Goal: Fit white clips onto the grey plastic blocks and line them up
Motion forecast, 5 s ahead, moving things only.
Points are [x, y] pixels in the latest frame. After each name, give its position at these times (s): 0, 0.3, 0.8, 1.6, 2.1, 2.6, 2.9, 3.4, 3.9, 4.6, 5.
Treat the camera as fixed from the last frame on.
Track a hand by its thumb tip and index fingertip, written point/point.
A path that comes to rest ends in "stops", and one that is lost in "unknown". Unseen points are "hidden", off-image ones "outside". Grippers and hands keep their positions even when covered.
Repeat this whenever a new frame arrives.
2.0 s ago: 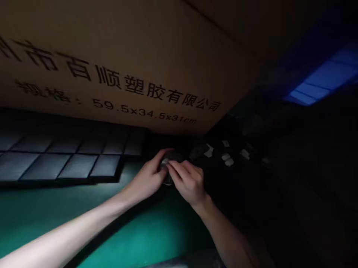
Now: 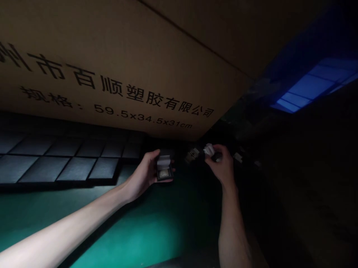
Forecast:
grey hinged plastic box: [164, 167] [163, 163] [165, 164] [168, 163] [168, 161] [167, 160] [164, 162] [161, 159] [161, 168] stops
white slotted clip insert: [209, 150] [172, 170] [168, 171] hidden hidden hidden [165, 165] [163, 168] stops
flat white square insert: [219, 147] [219, 147] [219, 147] [219, 147] [219, 147] [219, 147] [219, 147] [219, 147] [203, 152] [169, 162] [169, 160]
left hand: [160, 150]/[170, 156] [156, 147]/[169, 151] [159, 150]/[169, 153] [168, 157]/[170, 145] [170, 163]/[172, 149] [169, 160]/[170, 148] [166, 153]/[169, 147] [161, 147]/[165, 155] [161, 147]/[170, 160] stops
right hand: [207, 156]/[212, 148] [176, 178]/[174, 166] [172, 177]/[165, 166] [163, 172]/[169, 165] [164, 171]/[168, 163] [163, 170]/[168, 168] [162, 172]/[165, 164] [163, 174]/[157, 161] unknown

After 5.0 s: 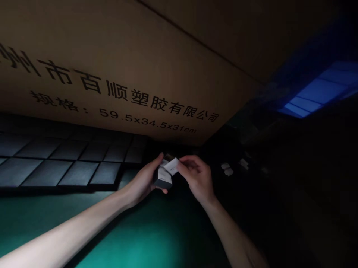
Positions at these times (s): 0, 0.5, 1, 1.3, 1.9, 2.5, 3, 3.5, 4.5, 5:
grey hinged plastic box: [164, 174] [164, 171] [166, 174] [166, 174] [171, 177] [181, 165] [184, 168] [176, 166] [125, 175] [127, 172]
white slotted clip insert: [164, 176] [163, 174] [165, 175] [166, 175] [168, 184] [177, 168] [177, 173] [175, 169] hidden hidden
flat white square insert: [172, 166] [182, 159] [167, 165] [168, 163] [174, 166] [187, 159] [189, 161] hidden hidden hidden
thin white strip: [164, 165] [165, 163] hidden hidden hidden hidden [181, 165] hidden hidden hidden
left hand: [165, 154]/[174, 167] [163, 152]/[172, 165] [164, 154]/[174, 167] [164, 154]/[174, 167] [171, 160]/[174, 173] [180, 175]/[178, 160] [178, 176]/[179, 160] [179, 178]/[174, 160] [196, 265]/outside [178, 187]/[184, 179]
right hand: [178, 165]/[179, 162] [185, 165]/[183, 154] [176, 169]/[172, 166] [176, 169]/[172, 165] [178, 167]/[175, 157] [186, 158]/[186, 151] [199, 152]/[181, 154] [183, 163]/[178, 154] [117, 190]/[124, 176] [224, 162]/[227, 157]

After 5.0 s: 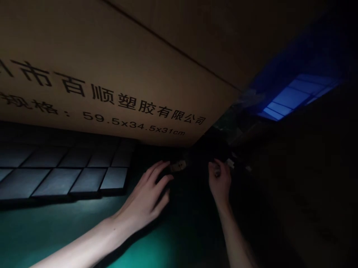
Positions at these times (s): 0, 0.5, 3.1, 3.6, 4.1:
right hand: [212, 163]/[215, 159] [235, 162]/[234, 159] unknown

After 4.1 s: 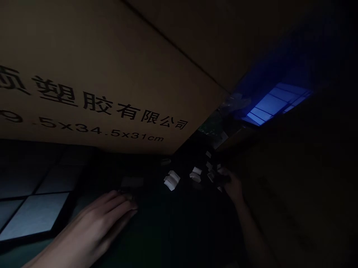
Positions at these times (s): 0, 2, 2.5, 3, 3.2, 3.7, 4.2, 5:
grey hinged plastic box: [131, 191] [126, 185] [130, 191] [128, 190] [127, 192] [127, 197] [124, 198] [119, 198]
thin white strip: hidden hidden [139, 184] [135, 194] [134, 192] [127, 198] [123, 198] [120, 195]
left hand: [131, 220]/[136, 212] [130, 201]/[129, 169] [135, 197]/[130, 171] [128, 200]/[132, 171] [127, 201]/[132, 170] [124, 199]/[132, 175] [121, 198]/[130, 177] [116, 201]/[128, 173]

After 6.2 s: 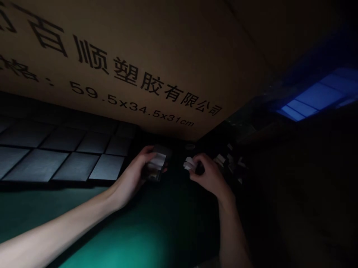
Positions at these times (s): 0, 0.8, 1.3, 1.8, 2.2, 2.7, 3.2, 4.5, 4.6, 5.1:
grey hinged plastic box: [158, 165] [162, 164] [163, 165] [158, 166] [164, 167] [165, 169] [161, 170] [159, 167] stops
white slotted clip insert: [189, 165] [167, 172] [159, 179] [162, 173] [165, 176] [170, 173] [171, 176] [162, 173] [162, 174] [192, 157]
left hand: [155, 152]/[161, 151] [165, 154]/[165, 151] [168, 158]/[166, 153] [163, 157]/[158, 152] [168, 164]/[162, 156] [168, 164]/[162, 156] [161, 156]/[169, 151] [159, 153]/[166, 149] [159, 152]/[166, 150] [157, 146]/[163, 149]
right hand: [192, 171]/[192, 165] [171, 179]/[165, 172] [162, 183]/[160, 176] [161, 179]/[165, 170] [160, 178]/[166, 166] [165, 176]/[170, 167] [170, 183]/[171, 172] [162, 181]/[163, 167] [162, 181]/[163, 168] [196, 164]/[196, 161]

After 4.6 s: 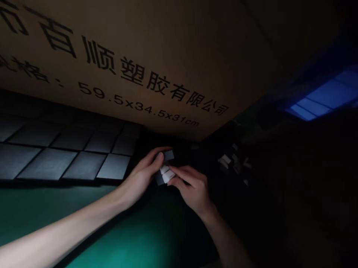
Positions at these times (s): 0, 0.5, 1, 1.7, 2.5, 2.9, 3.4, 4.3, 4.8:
grey hinged plastic box: [164, 166] [163, 166] [167, 166] [169, 165] [175, 169] [176, 170] [179, 171] [175, 164] [175, 166]
white slotted clip insert: [167, 173] [198, 157] [191, 167] [176, 170] [175, 175] [176, 176] [181, 179] [176, 173] [179, 177]
left hand: [164, 152]/[171, 150] [162, 146]/[168, 149] [168, 168]/[170, 150] [170, 157]/[174, 146] [177, 172]/[183, 154] [177, 176]/[184, 155] [180, 182]/[186, 156] [179, 173]/[178, 148] [181, 174]/[180, 153]
right hand: [168, 181]/[168, 168] [201, 164]/[201, 161] [201, 165]/[192, 167] [182, 169]/[177, 169] [176, 174]/[175, 171] [176, 177]/[173, 168] [179, 178]/[177, 170] [181, 171]/[180, 171] [180, 184]/[177, 174]

